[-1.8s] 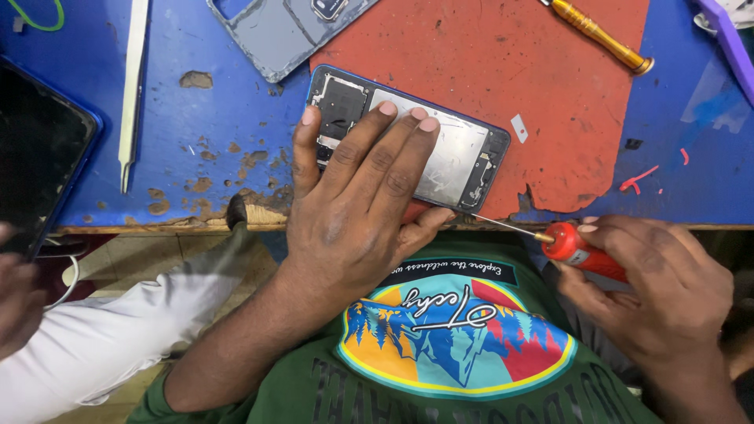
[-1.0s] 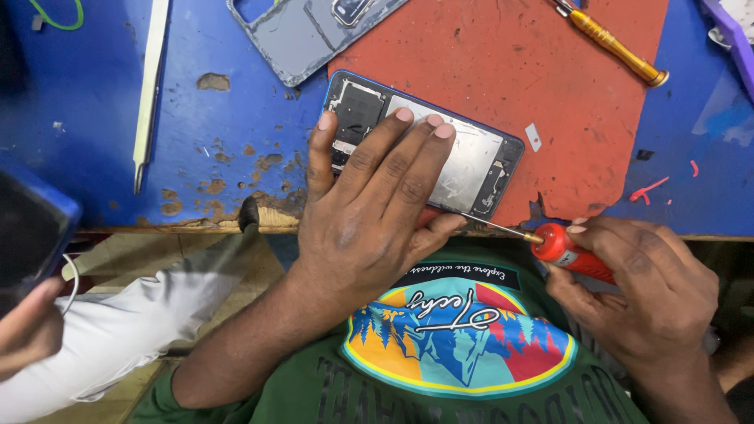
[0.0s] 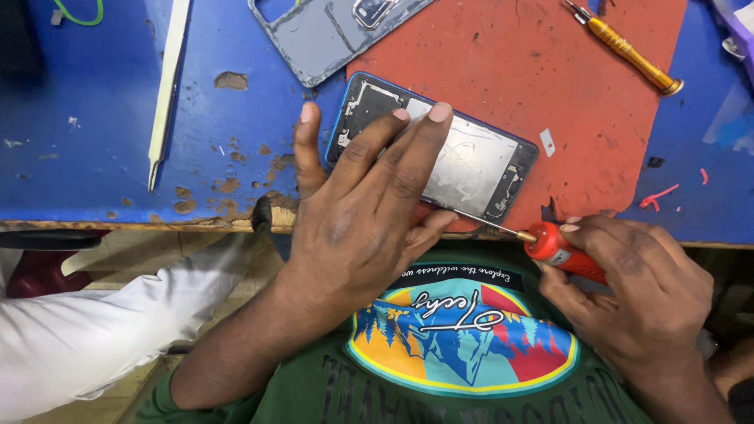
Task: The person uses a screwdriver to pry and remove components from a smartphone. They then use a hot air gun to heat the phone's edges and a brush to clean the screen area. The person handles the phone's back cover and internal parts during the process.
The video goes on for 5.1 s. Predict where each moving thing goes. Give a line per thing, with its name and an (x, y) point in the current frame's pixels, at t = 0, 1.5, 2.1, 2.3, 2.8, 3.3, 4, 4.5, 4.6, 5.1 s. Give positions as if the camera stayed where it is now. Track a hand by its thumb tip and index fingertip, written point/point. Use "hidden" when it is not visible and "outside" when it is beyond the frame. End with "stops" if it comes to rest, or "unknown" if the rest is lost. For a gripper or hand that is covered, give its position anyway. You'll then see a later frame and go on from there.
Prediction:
opened smartphone with silver battery: (432, 148) (430, 158) (425, 158) (422, 161) (418, 162) (415, 163) (413, 161) (410, 161) (411, 161) (404, 174)
red electric rotary tool with metal shaft: (560, 251) (542, 249) (527, 248) (524, 248) (514, 246) (506, 242) (498, 238) (486, 237) (483, 238) (558, 232)
left hand: (465, 217)/(432, 115) (410, 207)/(394, 100) (404, 208)/(360, 119) (390, 208)/(334, 125) (392, 205)/(324, 132) (390, 207)/(323, 119) (390, 209)/(323, 119) (391, 211)/(319, 120) (391, 212)/(320, 123) (375, 213)/(307, 110)
right hand: (548, 259)/(584, 229) (535, 262)/(557, 225) (520, 269)/(544, 226) (517, 266)/(538, 224) (509, 259)/(528, 221) (500, 259)/(519, 218) (491, 252)/(510, 215) (479, 249)/(494, 211) (477, 251)/(489, 213) (523, 244)/(577, 195)

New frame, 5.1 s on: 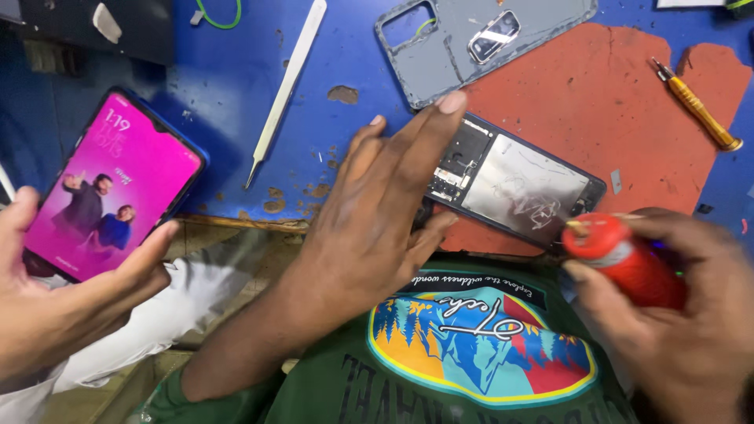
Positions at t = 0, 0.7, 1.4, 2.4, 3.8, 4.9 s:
opened smartphone with silver battery: (509, 183) (553, 120) (556, 119) (552, 118) stops
red electric rotary tool with metal shaft: (617, 257) (605, 276) (591, 282) (589, 282) (585, 282) (558, 263)
left hand: (454, 216)/(449, 111) (509, 232)/(494, 128) (492, 215)/(480, 143) (489, 217)/(474, 144) (489, 213)/(472, 143) (501, 225)/(475, 129)
right hand: (578, 265)/(641, 225) (585, 287)/(636, 256) (576, 295)/(614, 265) (573, 299)/(617, 267) (570, 299)/(607, 262) (540, 276)/(577, 238)

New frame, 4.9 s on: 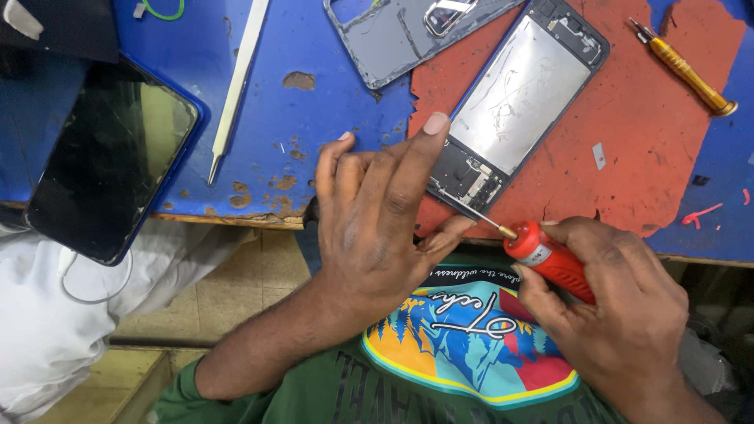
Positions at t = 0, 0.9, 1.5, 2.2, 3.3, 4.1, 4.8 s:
opened smartphone with silver battery: (514, 106) (510, 108) (513, 125) (513, 125) (507, 114) (500, 164) (505, 164)
red electric rotary tool with metal shaft: (542, 254) (546, 257) (536, 329) (485, 355) (649, 237) (658, 215) (655, 224)
left hand: (477, 220)/(432, 126) (477, 220)/(431, 128) (397, 323)/(400, 305) (343, 354)/(320, 362) (476, 216)/(446, 122) (452, 237)/(461, 155) (463, 237)/(460, 156)
right hand: (526, 268)/(559, 228) (527, 271)/(561, 230) (518, 354)/(504, 293) (503, 388)/(462, 338) (604, 243)/(685, 226) (618, 217)/(683, 198) (618, 225)/(687, 205)

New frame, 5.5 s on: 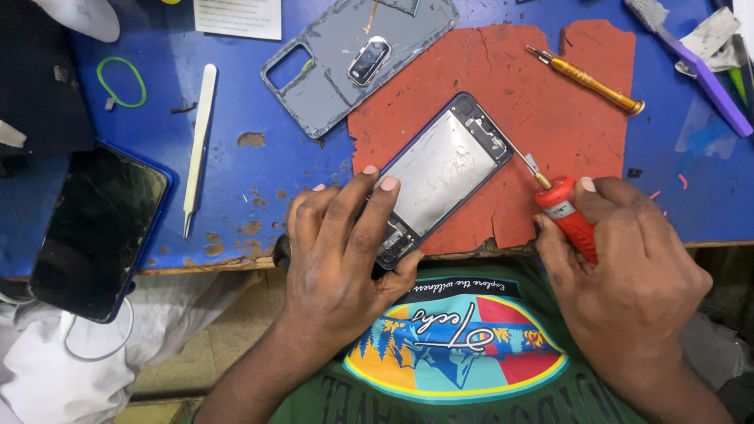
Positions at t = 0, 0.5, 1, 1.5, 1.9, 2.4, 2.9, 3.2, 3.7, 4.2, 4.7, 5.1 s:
opened smartphone with silver battery: (434, 181) (432, 181) (431, 181) (424, 182) (396, 177) (392, 178) (428, 175) (438, 174) (431, 175) (423, 174) (430, 181) (436, 179)
red electric rotary tool with metal shaft: (568, 214) (570, 213) (566, 203) (595, 165) (597, 113) (573, 113) (566, 96) (556, 103) (563, 103) stops
purple toothbrush: (695, 65) (695, 65) (695, 65) (695, 65) (695, 65) (695, 65) (695, 65) (695, 65) (518, 143) (366, 211) (536, 165) (556, 170)
left hand: (419, 252)/(388, 183) (419, 252)/(388, 184) (418, 253)/(387, 185) (399, 250)/(380, 176) (361, 249)/(343, 154) (355, 245)/(334, 154) (387, 240)/(394, 154) (402, 239)/(410, 154) (390, 245)/(356, 154) (384, 247)/(310, 150) (385, 248)/(322, 156) (392, 248)/(333, 160)
right hand: (547, 224)/(585, 199) (546, 224)/(589, 194) (544, 211)/(580, 183) (576, 180)/(608, 144) (582, 133)/(594, 95) (570, 139)/(569, 91) (535, 120)/(578, 61) (542, 138)/(579, 81) (721, 112)/(736, 95) (427, 212)/(427, 196) (571, 183)/(585, 194) (576, 172)/(594, 183)

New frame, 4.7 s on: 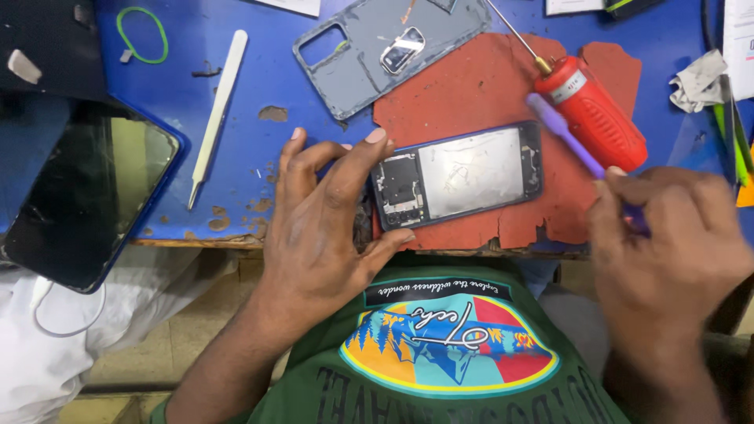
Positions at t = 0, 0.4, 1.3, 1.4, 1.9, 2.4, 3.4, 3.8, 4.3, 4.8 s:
opened smartphone with silver battery: (456, 177) (462, 176) (466, 172) (466, 172) (458, 164) (452, 173) (450, 175) (455, 187) (470, 187) (470, 187)
purple toothbrush: (589, 163) (603, 167) (613, 253) (557, 249) (524, 247) (502, 155) (566, 213) (606, 180) (568, 158) (574, 146)
left hand: (408, 239)/(372, 135) (414, 240)/(379, 142) (419, 235)/(390, 141) (419, 233)/(391, 141) (413, 233)/(384, 135) (402, 242)/(356, 131) (386, 242)/(358, 136) (384, 243)/(385, 143) (409, 84)/(384, 49) (402, 80)/(391, 44)
right hand: (593, 190)/(608, 200) (601, 179)/(619, 190) (612, 260)/(633, 260) (571, 269)/(587, 263) (558, 263)/(577, 263) (497, 184)/(513, 179) (568, 232)/(578, 224) (626, 212)/(638, 213) (596, 183)/(602, 179) (555, 185)/(558, 186)

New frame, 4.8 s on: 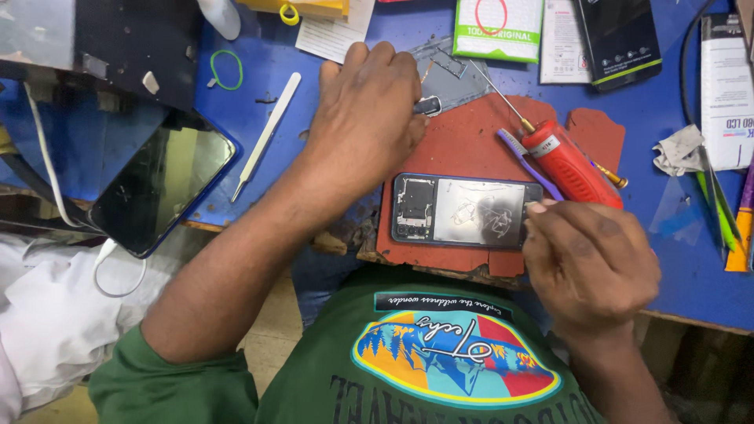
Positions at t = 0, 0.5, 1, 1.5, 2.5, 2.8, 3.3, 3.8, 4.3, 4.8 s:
small black camera lens cover: (424, 106) (462, 174) (507, 245) (446, 260) (424, 233) (419, 231) (423, 235) (422, 232) (420, 232) (410, 232)
left hand: (417, 122)/(411, 94) (435, 166)/(438, 155) (338, 180)/(355, 192) (426, 264)/(434, 232) (362, 221)/(361, 206) (377, 250)/(388, 224) (380, 265)/(399, 231) (375, 254)/(400, 229) (376, 258)/(400, 230) (395, 254)/(408, 228)
right hand: (539, 214)/(540, 212) (478, 209)/(494, 191) (549, 259)/(527, 254) (452, 276)/(468, 260) (428, 246)/(422, 227) (436, 246)/(417, 223) (436, 248)/(425, 227) (461, 245)/(453, 223) (485, 244)/(489, 198) (464, 253)/(467, 196)

